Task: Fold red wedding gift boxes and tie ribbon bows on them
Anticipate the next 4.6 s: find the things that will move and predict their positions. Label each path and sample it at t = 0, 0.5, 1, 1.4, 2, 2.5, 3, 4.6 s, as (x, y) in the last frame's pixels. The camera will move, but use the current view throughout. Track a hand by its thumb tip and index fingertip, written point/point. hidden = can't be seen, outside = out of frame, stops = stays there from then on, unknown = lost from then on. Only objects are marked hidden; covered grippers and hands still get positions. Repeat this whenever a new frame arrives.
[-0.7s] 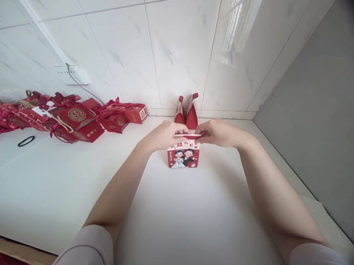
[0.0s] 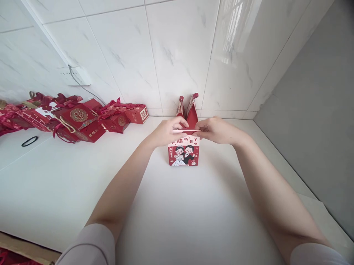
red gift box with cartoon bride and groom: (184, 150) (174, 142) (174, 138) (176, 147) (177, 146) (176, 151) (168, 148) (176, 150)
left hand: (185, 135)/(187, 129) (168, 150)/(173, 141) (166, 137)/(168, 135) (166, 143)/(169, 141) (169, 150)/(172, 150) (161, 146)/(168, 160) (158, 149)/(171, 145) unknown
right hand: (195, 134)/(202, 138) (180, 148)/(178, 138) (182, 140)/(180, 137) (186, 150)/(185, 143) (191, 149)/(187, 157) (182, 168)/(182, 149) (183, 164)/(179, 153) (187, 156)/(185, 159)

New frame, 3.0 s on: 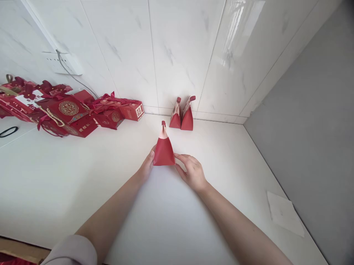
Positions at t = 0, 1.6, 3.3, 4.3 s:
red gift box with cartoon bride and groom: (164, 149) (172, 151) (169, 156) (160, 145)
right hand: (177, 165)/(174, 155) (181, 157)/(179, 160) (180, 163)/(176, 163) (181, 161)/(179, 157)

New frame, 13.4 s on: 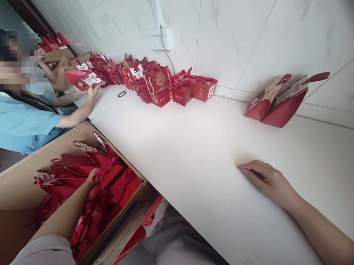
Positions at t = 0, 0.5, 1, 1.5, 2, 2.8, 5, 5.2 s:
red gift box with window and white label: (287, 105) (287, 105) (287, 105) (287, 105) (279, 99) (292, 116) (280, 122) (249, 124)
right hand: (245, 172)/(238, 170) (245, 171)/(238, 170) (243, 165)/(235, 166) (249, 154)/(240, 149) (283, 88)/(289, 79) (327, 103)/(320, 91) unknown

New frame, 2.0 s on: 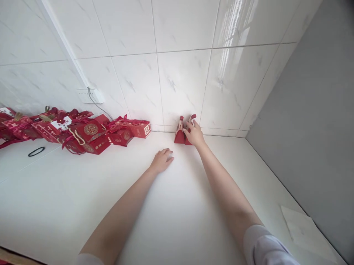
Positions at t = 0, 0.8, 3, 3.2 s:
red gift box with window and white label: (190, 133) (198, 142) (193, 148) (178, 154)
left hand: (173, 157)/(174, 153) (177, 155)/(174, 143) (180, 156)/(178, 142) (171, 144)/(172, 137)
right hand: (186, 128)/(187, 122) (204, 134)/(199, 128) unknown

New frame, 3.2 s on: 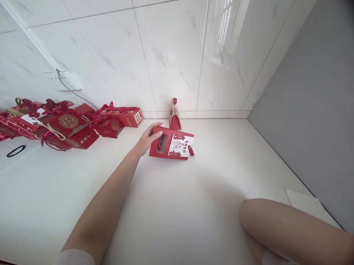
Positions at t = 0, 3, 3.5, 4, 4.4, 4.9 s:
red gift box with window and white label: (172, 144) (176, 140) (176, 140) (177, 138) (177, 138) (176, 135)
left hand: (162, 133)/(163, 124) (172, 151)/(171, 137) (167, 143)/(169, 136) (169, 144)/(169, 136) (168, 141)/(171, 134) (168, 140)/(171, 135)

